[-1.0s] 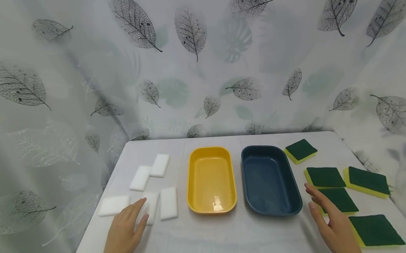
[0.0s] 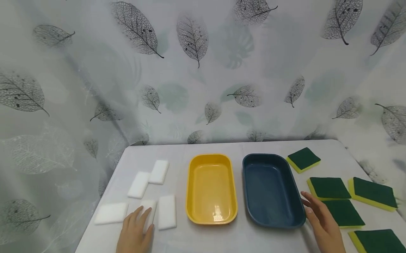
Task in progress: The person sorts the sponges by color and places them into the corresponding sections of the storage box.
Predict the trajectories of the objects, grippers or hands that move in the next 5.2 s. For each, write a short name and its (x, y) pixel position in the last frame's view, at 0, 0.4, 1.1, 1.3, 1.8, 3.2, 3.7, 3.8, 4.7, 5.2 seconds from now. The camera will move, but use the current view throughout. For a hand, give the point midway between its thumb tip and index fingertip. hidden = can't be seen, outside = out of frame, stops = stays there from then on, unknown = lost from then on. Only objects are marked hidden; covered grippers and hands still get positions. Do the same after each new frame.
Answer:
white rectangular sponge: (147, 214) (147, 216) (148, 209) (154, 204) (171, 199) (217, 189) (231, 189) (235, 189) (266, 196) (274, 202)
left hand: (153, 217) (151, 219) (152, 213) (157, 212) (171, 207) (213, 195) (226, 192) (229, 193) (261, 197) (269, 202)

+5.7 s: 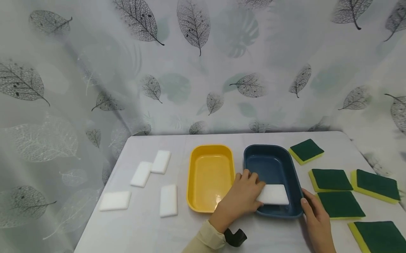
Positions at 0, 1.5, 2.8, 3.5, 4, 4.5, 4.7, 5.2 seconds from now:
white rectangular sponge: (271, 195) (270, 204) stops
left hand: (265, 196) (268, 200) (224, 181) (174, 175) (171, 179) (171, 184) (171, 185) (172, 188)

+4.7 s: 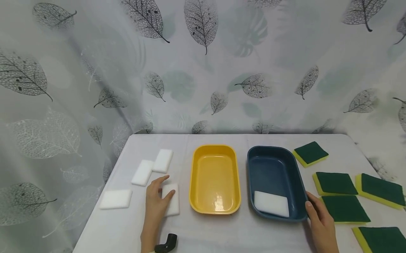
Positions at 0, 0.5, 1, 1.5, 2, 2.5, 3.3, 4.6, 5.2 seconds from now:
white rectangular sponge: (171, 200) (171, 200) (171, 200) (169, 200) (166, 194) (167, 186) (165, 172) (211, 167) (237, 169)
left hand: (173, 185) (174, 188) (172, 188) (170, 188) (164, 181) (160, 178) (160, 176) (202, 165) (226, 163)

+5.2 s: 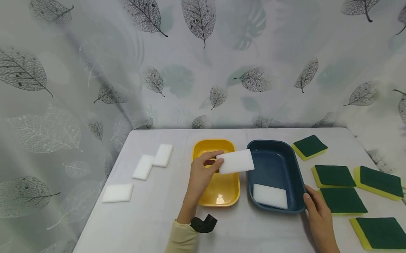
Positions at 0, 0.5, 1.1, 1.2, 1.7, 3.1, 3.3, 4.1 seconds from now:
white rectangular sponge: (235, 162) (253, 163) (273, 170) (275, 171) (272, 175) (274, 182) stops
left hand: (225, 156) (244, 157) (264, 161) (267, 161) (267, 166) (277, 187) (276, 186) (269, 183)

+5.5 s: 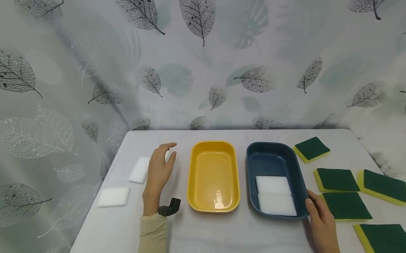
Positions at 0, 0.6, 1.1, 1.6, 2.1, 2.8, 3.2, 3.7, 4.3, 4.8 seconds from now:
white rectangular sponge: (161, 157) (161, 157) (161, 157) (162, 157) (168, 157) (168, 155) (167, 154) (172, 153) (195, 149) (224, 152)
left hand: (177, 149) (164, 152) (164, 157) (164, 158) (168, 159) (170, 156) (168, 153) (175, 152) (197, 150) (225, 152)

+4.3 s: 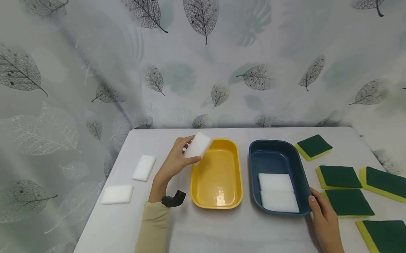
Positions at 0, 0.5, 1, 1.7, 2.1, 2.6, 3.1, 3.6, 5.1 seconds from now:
white rectangular sponge: (198, 147) (227, 149) (254, 152) (276, 157) (276, 159) (273, 160) (274, 163) (275, 165) (276, 167)
left hand: (200, 147) (228, 150) (253, 152) (275, 159) (275, 164) (272, 165) (272, 168) (273, 169) (276, 158)

